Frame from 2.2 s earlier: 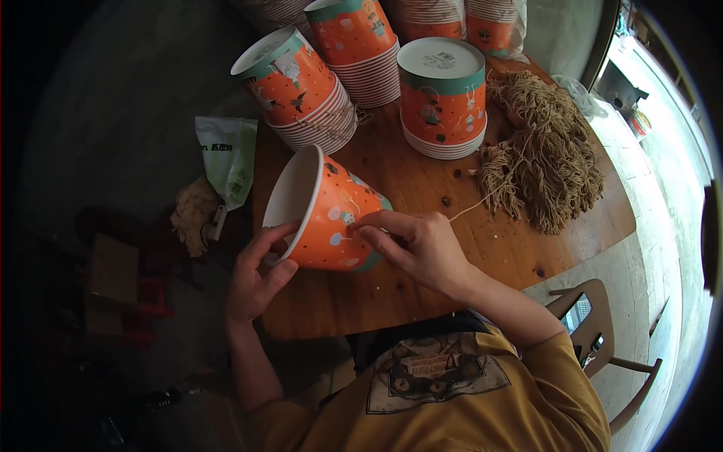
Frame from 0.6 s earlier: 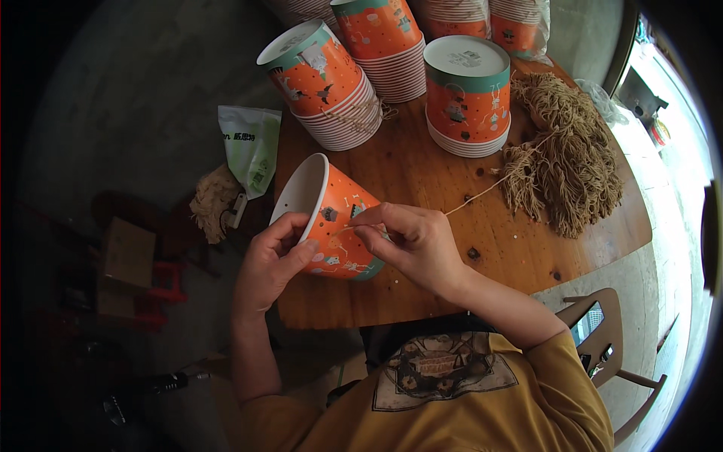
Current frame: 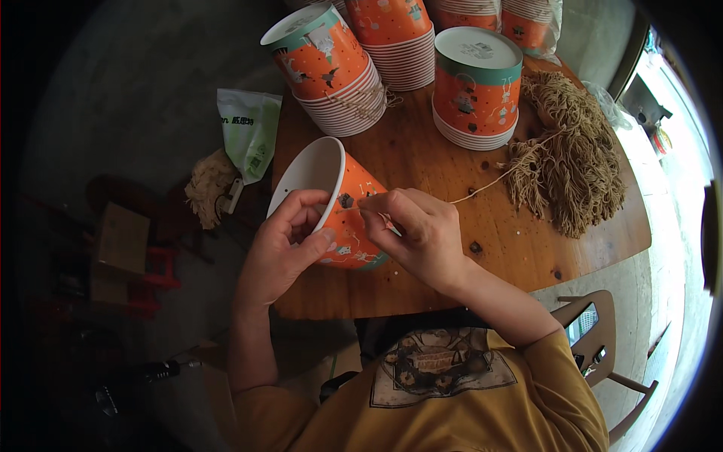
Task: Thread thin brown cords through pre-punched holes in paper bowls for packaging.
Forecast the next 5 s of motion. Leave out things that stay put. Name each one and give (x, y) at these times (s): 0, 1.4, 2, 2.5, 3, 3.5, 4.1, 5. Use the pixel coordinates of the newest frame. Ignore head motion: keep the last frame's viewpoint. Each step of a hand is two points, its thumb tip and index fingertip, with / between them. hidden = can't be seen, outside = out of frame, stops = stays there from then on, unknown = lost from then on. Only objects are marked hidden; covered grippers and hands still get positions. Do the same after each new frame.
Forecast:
orange paper bowl with white interior: (328, 203) (340, 196) (344, 199) (340, 202) (350, 211) (398, 188) stops
thin brown cord: (461, 200) (480, 216) (477, 214) (469, 209) (480, 207) (413, 208) (445, 190) (458, 172)
left hand: (332, 232)/(332, 200) (368, 244)/(370, 230) (362, 248)/(364, 231) (366, 254)/(362, 212) (385, 229)/(390, 223) (391, 186)/(397, 190) (444, 193)/(448, 200) (442, 184)/(450, 187)
right hand: (374, 215)/(372, 209) (387, 243)/(395, 236) (385, 234)/(393, 228) (382, 226)/(391, 218) (405, 231)/(418, 225) (454, 219)/(458, 205) (438, 169)/(435, 156) (455, 191)/(454, 191)

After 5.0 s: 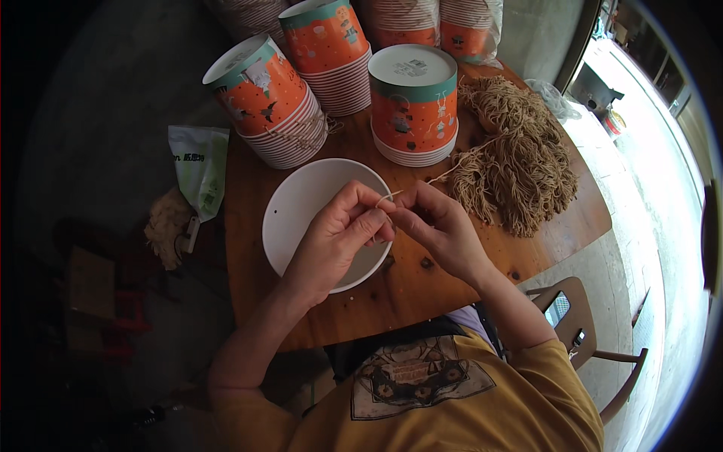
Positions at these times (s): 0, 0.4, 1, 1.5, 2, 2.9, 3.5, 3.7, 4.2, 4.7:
thin brown cord: (395, 194) (393, 196) (401, 191) (422, 211) (411, 218) (392, 226) stops
left hand: (379, 209)/(389, 211) (376, 207)/(386, 209) (383, 214)/(392, 210) (392, 225)/(389, 213) (392, 231)/(390, 221) (385, 229)/(382, 216) (388, 235)/(388, 211) (387, 230)/(387, 193) (385, 225)/(395, 169) (381, 224)/(393, 196)
right hand: (395, 213)/(395, 213) (410, 206)/(407, 202) (396, 245)/(407, 239) (406, 216)/(408, 199) (440, 356)/(448, 361) (407, 226)/(410, 214) (402, 230)/(403, 216) (397, 229)/(400, 215) (402, 223)/(407, 212) (400, 220)/(405, 214)

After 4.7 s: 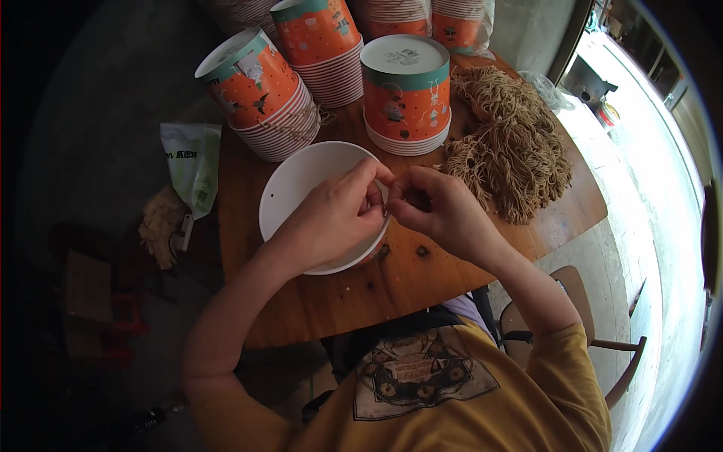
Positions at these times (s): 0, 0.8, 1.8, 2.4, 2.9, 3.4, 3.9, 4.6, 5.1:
thin brown cord: (385, 209) (384, 211) (387, 207) (396, 206) (401, 208) (403, 203) (406, 206) (405, 202) (411, 206)
left hand: (376, 212)/(388, 183) (381, 218)/(382, 209) (381, 213)/(379, 199) (390, 212)/(388, 181) (399, 214)/(398, 182) (397, 210)/(394, 180) (398, 209)/(394, 186) (406, 213)/(405, 190) (403, 209)/(404, 199)
right hand: (395, 207)/(400, 201) (395, 208)/(399, 202) (397, 209)/(401, 206) (406, 202)/(406, 209) (411, 206)/(414, 201) (414, 211)/(417, 201) (418, 202)/(410, 206) (413, 204)/(417, 200) (420, 207)/(422, 206)

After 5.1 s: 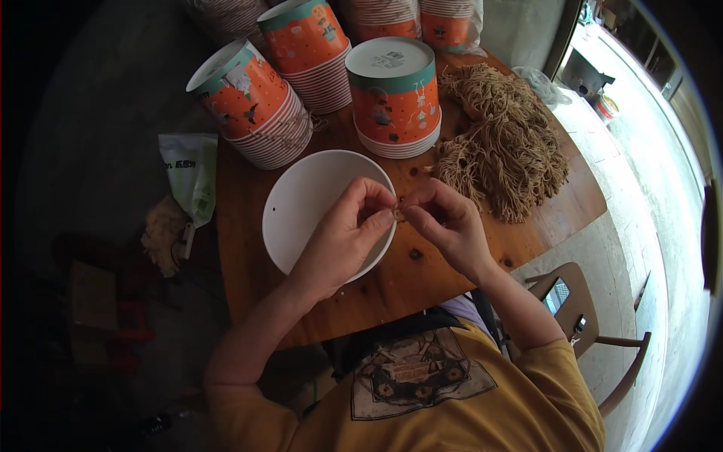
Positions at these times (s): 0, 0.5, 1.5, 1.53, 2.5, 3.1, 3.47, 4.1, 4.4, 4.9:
orange paper bowl with white interior: (328, 216) (328, 216) (328, 216) (328, 216) (328, 187) (334, 187) (343, 192) (322, 205) stops
thin brown cord: (399, 210) (397, 216) (397, 218) (397, 218) (416, 220) (387, 260) (355, 211) (362, 184) (290, 197) (335, 220)
left hand: (391, 213)/(391, 203) (385, 209)/(381, 203) (386, 209)/(384, 204) (386, 209)/(384, 204) (343, 245)/(337, 236) (372, 243)/(381, 206) (277, 227)/(285, 229) (263, 205)/(274, 185) (354, 263)/(377, 230) (349, 266)/(361, 250)
right hand: (409, 211)/(411, 210) (411, 216)/(411, 218) (408, 220)/(407, 219) (407, 220)/(407, 220) (450, 221)/(444, 212) (412, 288)/(404, 277) (507, 184)/(480, 183) (473, 212)/(465, 212) (401, 273)/(402, 272) (393, 267)/(387, 259)

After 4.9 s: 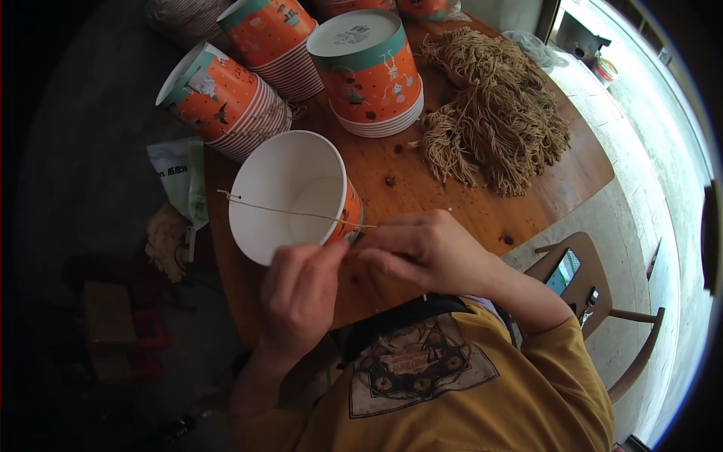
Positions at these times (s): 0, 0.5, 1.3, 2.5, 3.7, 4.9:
orange paper bowl with white interior: (296, 200) (296, 194) (294, 197) (301, 199) (310, 198) (300, 200)
thin brown cord: (307, 215) (312, 181) (296, 189) (295, 189) (315, 193) (301, 185)
left hand: (329, 260)/(337, 243) (319, 226)/(321, 186) (320, 235)/(323, 189) (343, 206)/(343, 206) (368, 232)/(364, 227) (327, 229)/(328, 185)
right hand: (374, 259)/(368, 250) (376, 222)/(378, 217) (347, 216)/(361, 214) (367, 218)/(366, 217) (380, 228)/(377, 230) (352, 219)/(362, 215)

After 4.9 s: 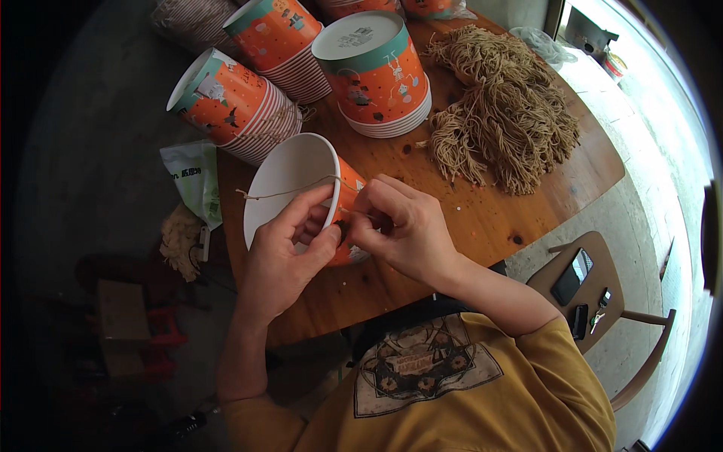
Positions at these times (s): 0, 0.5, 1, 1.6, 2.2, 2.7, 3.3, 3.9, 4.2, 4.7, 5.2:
thin brown cord: (310, 186) (302, 202) (374, 212) (365, 166) (389, 192) (395, 184) (408, 189) (393, 173) (391, 183) (411, 192) (411, 204)
left hand: (335, 229)/(336, 186) (348, 222)/(358, 208) (344, 201)/(346, 205) (349, 164)/(359, 169) (391, 188)/(400, 185) (395, 183)/(404, 175) (400, 179)/(411, 177) (396, 177)/(407, 175) (395, 186)/(397, 178) (407, 194)/(404, 166) (404, 206)/(404, 175)
right hand: (360, 219)/(369, 215) (372, 219)/(383, 215) (407, 230)/(407, 223) (399, 202)/(412, 192) (370, 194)/(377, 177) (376, 185)/(383, 173) (402, 168)/(412, 154) (402, 206)/(412, 197) (421, 193)/(418, 180) (421, 181)/(409, 172) (418, 189)/(426, 189)

